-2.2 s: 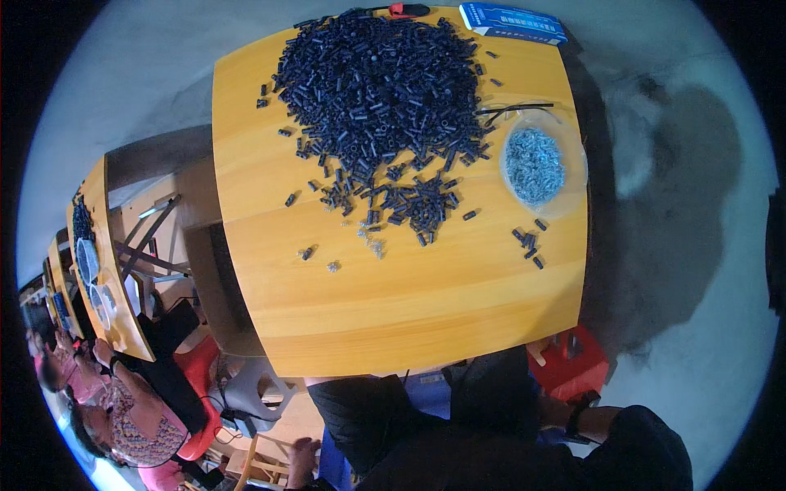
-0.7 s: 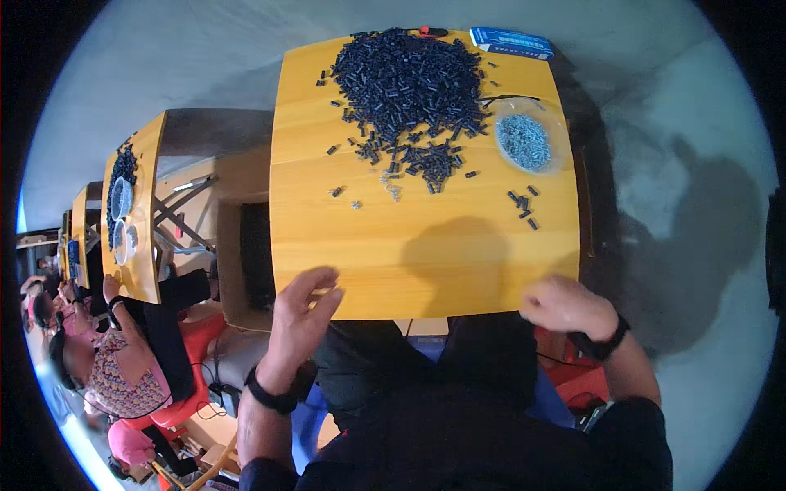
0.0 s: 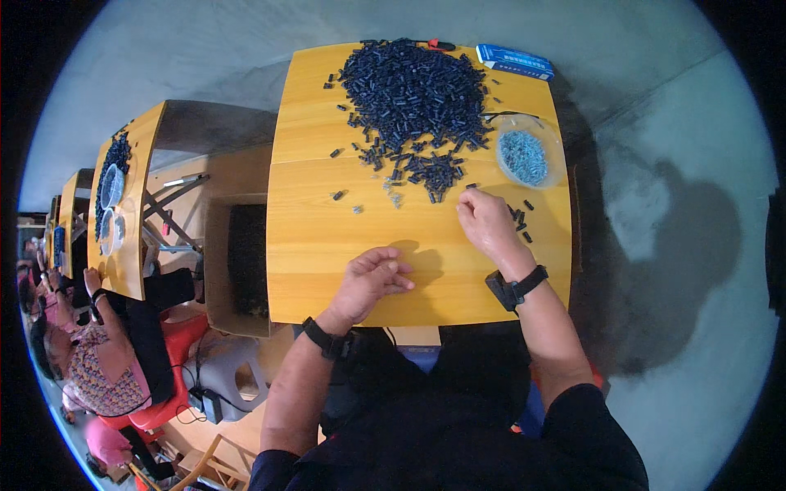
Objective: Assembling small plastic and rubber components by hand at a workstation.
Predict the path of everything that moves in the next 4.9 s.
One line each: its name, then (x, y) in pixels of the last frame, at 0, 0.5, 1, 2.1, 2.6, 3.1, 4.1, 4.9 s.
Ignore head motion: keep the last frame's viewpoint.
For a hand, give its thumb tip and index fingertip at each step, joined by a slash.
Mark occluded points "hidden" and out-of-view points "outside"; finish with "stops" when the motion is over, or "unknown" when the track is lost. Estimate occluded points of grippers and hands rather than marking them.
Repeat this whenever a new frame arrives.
black plastic housing: (432, 198) (432, 198) (433, 195) (403, 292) (398, 283) (382, 266) (380, 264) (378, 272)
left hand: (394, 266)/(400, 255) (392, 265)/(396, 252) (394, 264)/(398, 252) (407, 298)/(404, 287) (402, 290)/(401, 284) (386, 271)/(385, 268) (384, 270)/(383, 264) (382, 277)/(382, 267)
right hand: (462, 206)/(464, 206) (445, 196)/(449, 195) (435, 201)/(442, 200) (414, 285)/(409, 292) (406, 281)/(409, 289) (406, 201)/(414, 199) (398, 198)/(399, 196) (404, 249)/(399, 250)

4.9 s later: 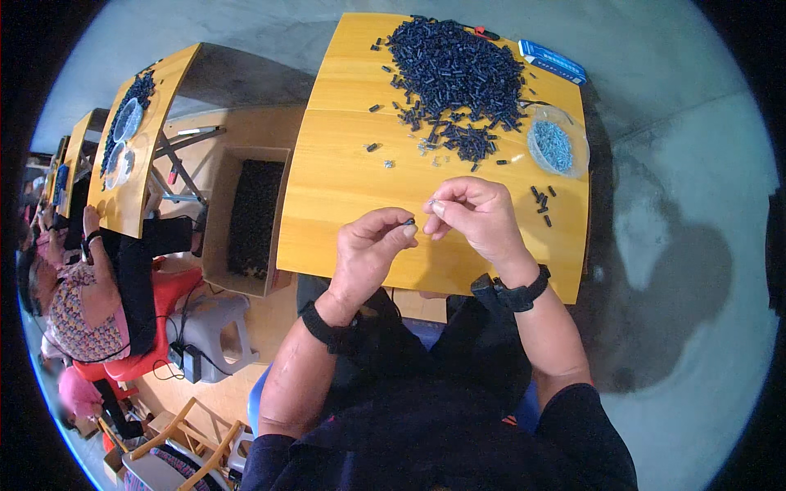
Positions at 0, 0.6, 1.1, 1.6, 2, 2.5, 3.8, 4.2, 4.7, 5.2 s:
black plastic housing: (408, 222) (427, 243) (418, 230) (422, 231) (435, 245) (433, 253) (434, 259) (435, 259) (435, 260) (421, 263)
tiny metal spring: (431, 203) (461, 230) (465, 209) (469, 211) (455, 243) (446, 259) (441, 259) (443, 259) (442, 260) hidden
left hand: (409, 229)/(410, 220) (427, 255)/(428, 239) (420, 238)/(419, 223) (423, 241)/(423, 224) (435, 257)/(436, 238) (431, 263)/(434, 249) (433, 270)/(438, 259) (435, 269)/(440, 258) (436, 270)/(442, 260) (425, 270)/(433, 262)
right hand: (438, 202)/(432, 202) (474, 233)/(469, 225) (470, 208)/(463, 208) (484, 211)/(473, 209) (465, 244)/(456, 241) (458, 259)/(451, 256) (446, 267)/(446, 258) (447, 265)/(448, 259) (449, 261)/(448, 257) (438, 279)/(436, 261)

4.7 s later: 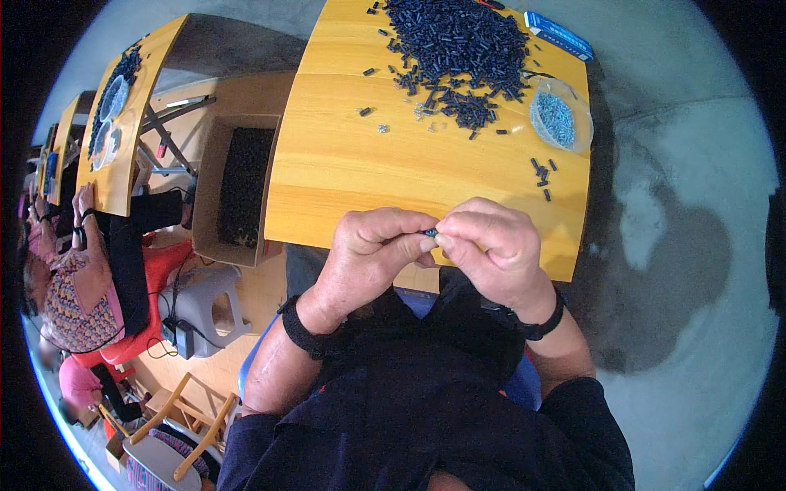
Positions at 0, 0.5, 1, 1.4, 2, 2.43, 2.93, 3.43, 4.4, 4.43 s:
black plastic housing: (429, 232) (414, 234) (411, 212) (402, 206) (414, 214) (413, 218) stops
black plastic plunger: (474, 134) (474, 134) (467, 150) (458, 168) (438, 212) (427, 215) (431, 220) (426, 227) stops
left hand: (429, 242)/(436, 232) (418, 242)/(426, 233) (410, 224)/(415, 207) (404, 221)/(408, 201) (414, 228)/(419, 207) (415, 232)/(417, 212) (417, 234)/(422, 217) (416, 239)/(421, 222) stops
right hand: (443, 234)/(443, 230) (431, 252)/(429, 233) (470, 133)/(482, 141) (472, 135)/(481, 142) (462, 194)/(446, 201) (454, 199)/(438, 209) (453, 210)/(437, 213) (441, 222)/(430, 224) stops

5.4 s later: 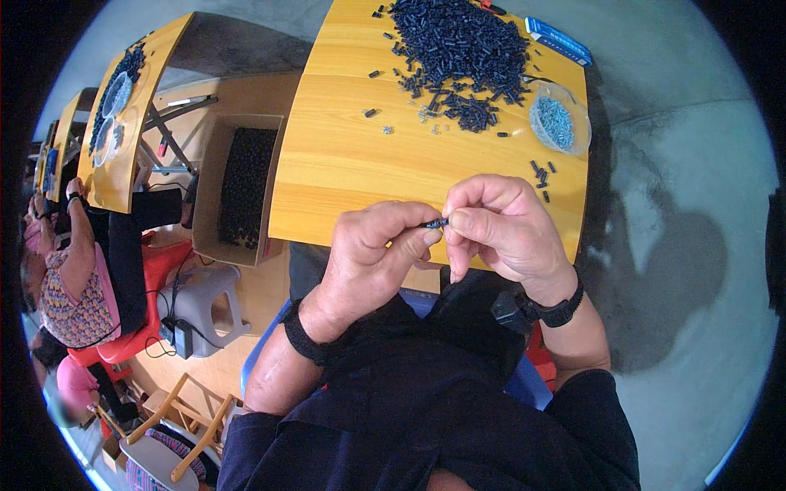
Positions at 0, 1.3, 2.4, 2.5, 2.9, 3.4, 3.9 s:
black plastic housing: (432, 223) (439, 226) (451, 239) (452, 240) (453, 247) (455, 252) (465, 256)
black plastic plunger: (443, 222) (449, 226) (458, 239) (459, 240) (459, 247) (462, 252) (474, 257)
left hand: (432, 235)/(437, 221) (438, 236)/(442, 220) (462, 254)/(464, 238) (463, 255)/(465, 241) (459, 262)/(474, 247) (454, 259)/(473, 251) (463, 273)/(477, 257)
right hand: (459, 211)/(446, 220) (465, 215)/(455, 218) (462, 225)/(444, 268) (460, 226)/(442, 266) (462, 234)/(426, 254) (468, 241)/(433, 266) (482, 255)/(453, 277)

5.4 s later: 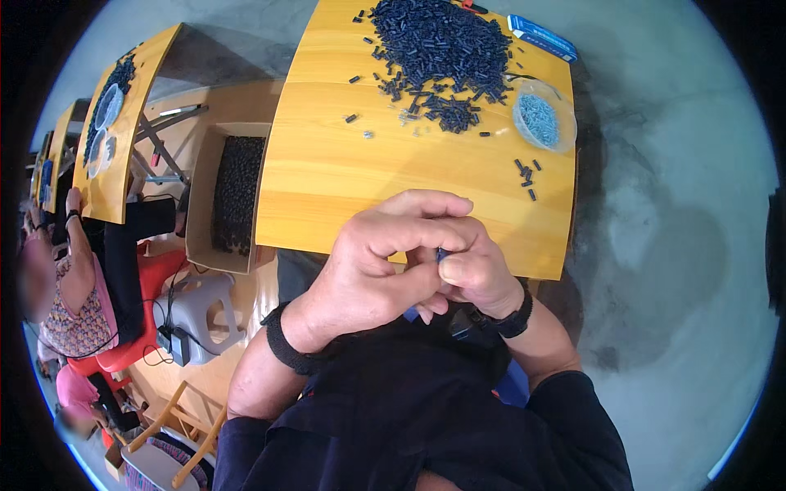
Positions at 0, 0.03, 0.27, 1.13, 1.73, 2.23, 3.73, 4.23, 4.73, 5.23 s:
black plastic housing: (441, 254) (440, 254) (438, 251) (433, 238) (421, 239) (417, 237) hidden hidden hidden hidden
black plastic housing: (485, 134) (485, 134) (485, 134) (485, 134) (485, 134) (485, 134) (485, 134) (485, 134) (485, 134) (465, 143)
left hand: (440, 265)/(465, 250) (440, 264)/(465, 248) (432, 280)/(452, 268) (429, 252)/(448, 234) (418, 251)/(425, 226) (424, 250)/(433, 229) (416, 238)/(423, 225) (375, 209)/(379, 202) stops
right hand: (445, 264)/(422, 273) (442, 266)/(422, 275) (429, 261)/(396, 272) (449, 220)/(388, 242) (451, 216)/(401, 250) (447, 225)/(391, 245) (431, 217)/(411, 250) (504, 180)/(507, 183) (494, 146)/(496, 133) (463, 151)/(462, 146)

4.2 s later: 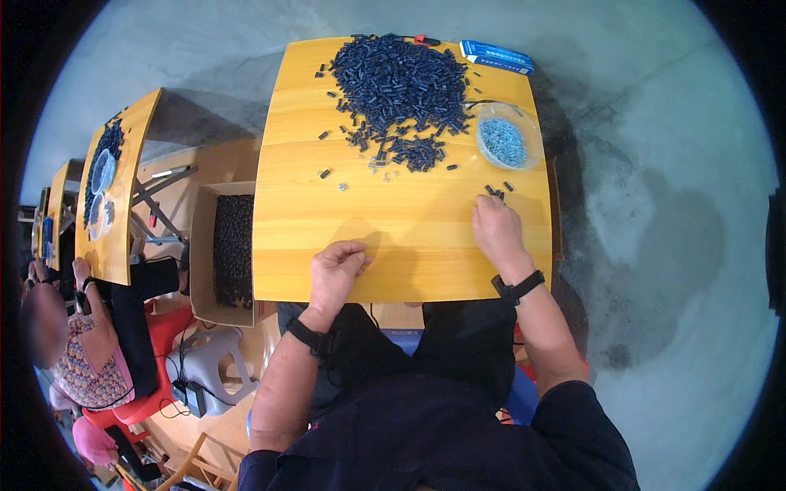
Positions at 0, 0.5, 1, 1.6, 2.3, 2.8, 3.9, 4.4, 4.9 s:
black plastic housing: (452, 167) (452, 167) (433, 181) (387, 240) (374, 262) (371, 255) (363, 247) stops
left hand: (360, 255)/(363, 248) (356, 255)/(359, 250) (356, 254)/(359, 250) (377, 250)/(380, 233) (377, 267)/(381, 268) (375, 259)/(372, 257) (371, 256)/(369, 253) (369, 254)/(369, 251) (369, 249)/(369, 245)
right hand: (478, 207)/(482, 209) (462, 177)/(463, 164) (433, 188)/(432, 184) (397, 242)/(391, 238) (385, 265)/(380, 261) (425, 176)/(419, 163) (428, 182)/(425, 173) (401, 175)/(407, 177) (411, 162)/(418, 165)

